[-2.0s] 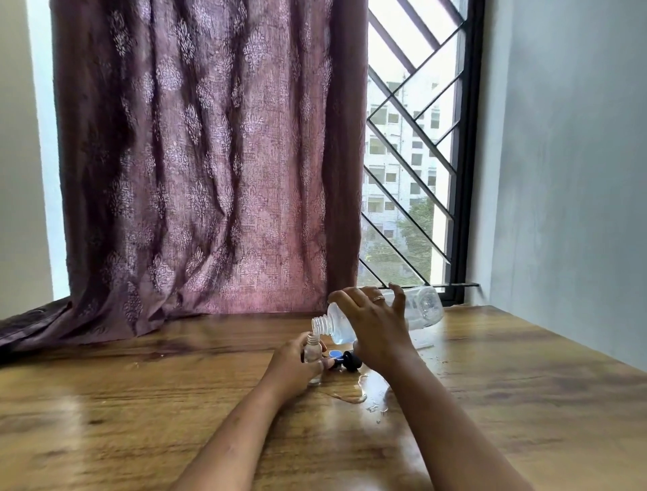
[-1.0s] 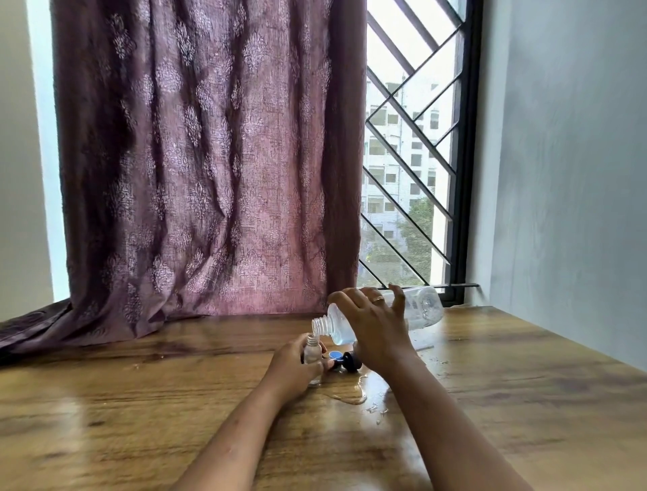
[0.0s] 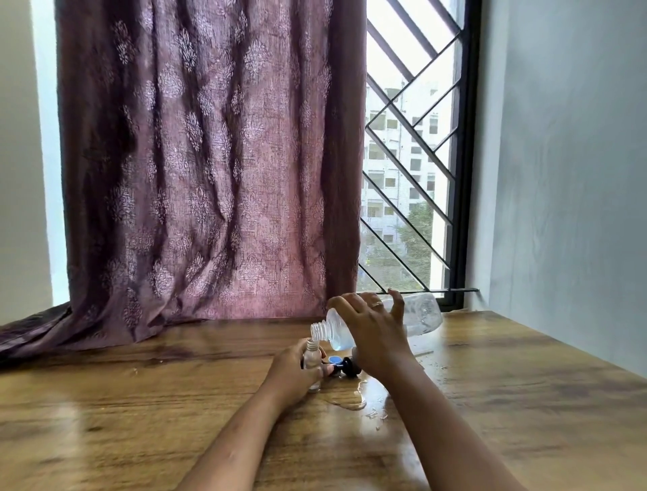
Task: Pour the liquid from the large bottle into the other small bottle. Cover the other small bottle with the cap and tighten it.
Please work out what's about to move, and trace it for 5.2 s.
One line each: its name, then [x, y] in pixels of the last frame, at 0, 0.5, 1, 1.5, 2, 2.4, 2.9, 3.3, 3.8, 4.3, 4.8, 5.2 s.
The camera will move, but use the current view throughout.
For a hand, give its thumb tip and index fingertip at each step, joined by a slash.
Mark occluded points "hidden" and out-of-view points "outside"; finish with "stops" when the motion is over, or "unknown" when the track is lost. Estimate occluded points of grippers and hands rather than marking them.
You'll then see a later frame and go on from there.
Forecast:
large clear labeled bottle: [381, 320] [382, 320] [382, 319] [382, 319] [381, 320] [385, 326] [385, 319] [410, 326] stops
light blue cap: [335, 361] [335, 361] [335, 361] [335, 361] [335, 361] [335, 361] [335, 361] [335, 361] [335, 361] [336, 352] [313, 323] [312, 338]
left hand: [332, 367]/[326, 354] [333, 368]/[325, 357] [332, 367]/[326, 353] [333, 366]/[326, 354] [332, 366]/[324, 354] [332, 370]/[324, 354] [328, 358]/[318, 346] [327, 370]/[319, 354] [327, 369]/[320, 352] [330, 369]/[318, 353] [327, 370]/[311, 338] [324, 369]/[309, 336]
right hand: [361, 347]/[329, 305] [368, 356]/[333, 310] [367, 360]/[335, 310] [364, 362]/[334, 311] [363, 354]/[333, 308] [360, 336]/[346, 288] [356, 311]/[391, 271] [374, 297]/[419, 258] [340, 344]/[331, 339] [333, 351]/[326, 345] [309, 332]/[318, 320] [309, 350]/[300, 330]

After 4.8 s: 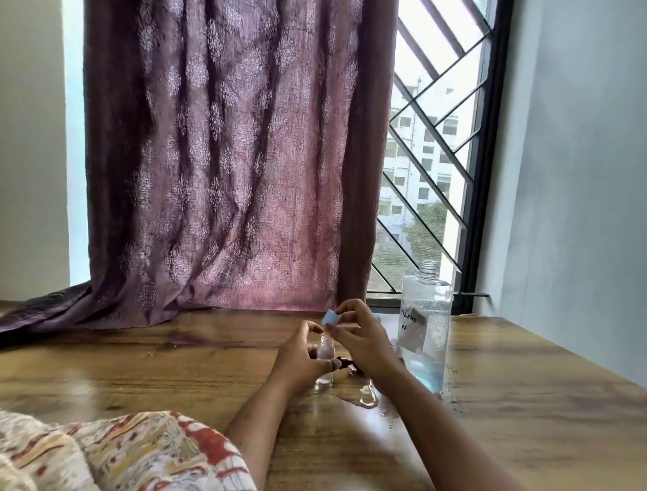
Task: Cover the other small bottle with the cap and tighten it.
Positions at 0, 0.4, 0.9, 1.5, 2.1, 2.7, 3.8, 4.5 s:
small clear bottle: [325, 360] [324, 365] [325, 367] [324, 368] [325, 368] [325, 365] [318, 350] [294, 343]
light blue cap: [330, 319] [327, 333] [327, 334] [326, 335] [326, 335] [328, 333] [321, 331] [294, 326]
small clear bottle with blue cap: [376, 329] [376, 329] [376, 329] [376, 329] [376, 329] [376, 329] hidden [345, 336]
left hand: [341, 366]/[326, 334] [338, 365]/[324, 331] [338, 361]/[320, 332] [335, 362]/[316, 333] [330, 364]/[315, 337] [331, 365]/[316, 341] [332, 357]/[318, 335] [302, 342]/[287, 330]
right hand: [325, 327]/[334, 316] [324, 344]/[315, 325] [309, 349]/[318, 310] [307, 344]/[313, 306] [326, 342]/[308, 324] [315, 339]/[313, 318] [361, 338]/[357, 308] [351, 334]/[346, 313]

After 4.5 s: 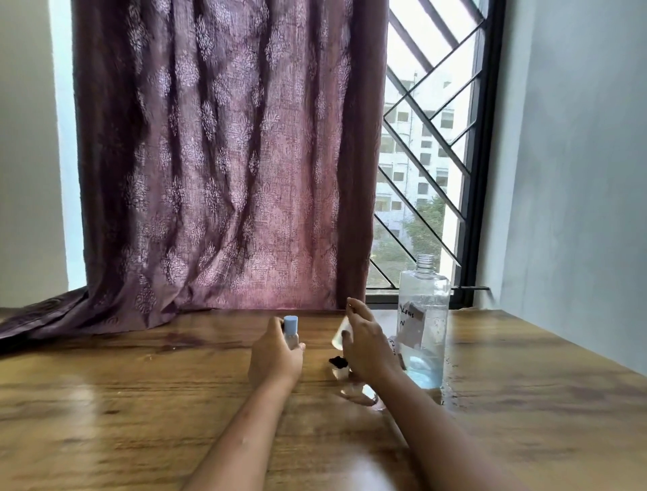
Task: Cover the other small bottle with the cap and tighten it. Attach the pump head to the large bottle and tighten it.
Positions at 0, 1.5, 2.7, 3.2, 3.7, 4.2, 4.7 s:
small clear bottle with blue cap: [343, 334] [310, 341] stops
black pump head with tube: [339, 362] [341, 367] [388, 261] [560, 157] [526, 133] [481, 136] [469, 152]
left hand: [301, 341]/[285, 329] [294, 338]/[287, 315] [304, 343]/[295, 320] [315, 342]/[304, 313] [440, 284]/[401, 257] [451, 311]/[408, 271] [459, 338]/[409, 277]
right hand: [350, 331]/[344, 310] [349, 363]/[328, 356] [402, 258]/[407, 245] [587, 143]/[611, 116] [541, 123]/[534, 90] [485, 128]/[488, 99] [479, 139]/[476, 122]

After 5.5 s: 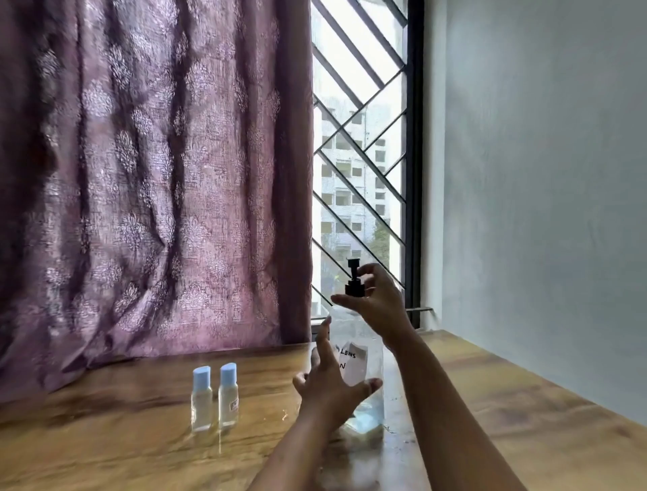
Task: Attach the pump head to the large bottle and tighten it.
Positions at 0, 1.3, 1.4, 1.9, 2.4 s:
right hand: [331, 298]/[352, 275] [346, 294]/[348, 283] [341, 295]/[358, 284] [344, 290]/[357, 285] [341, 289]/[345, 287]

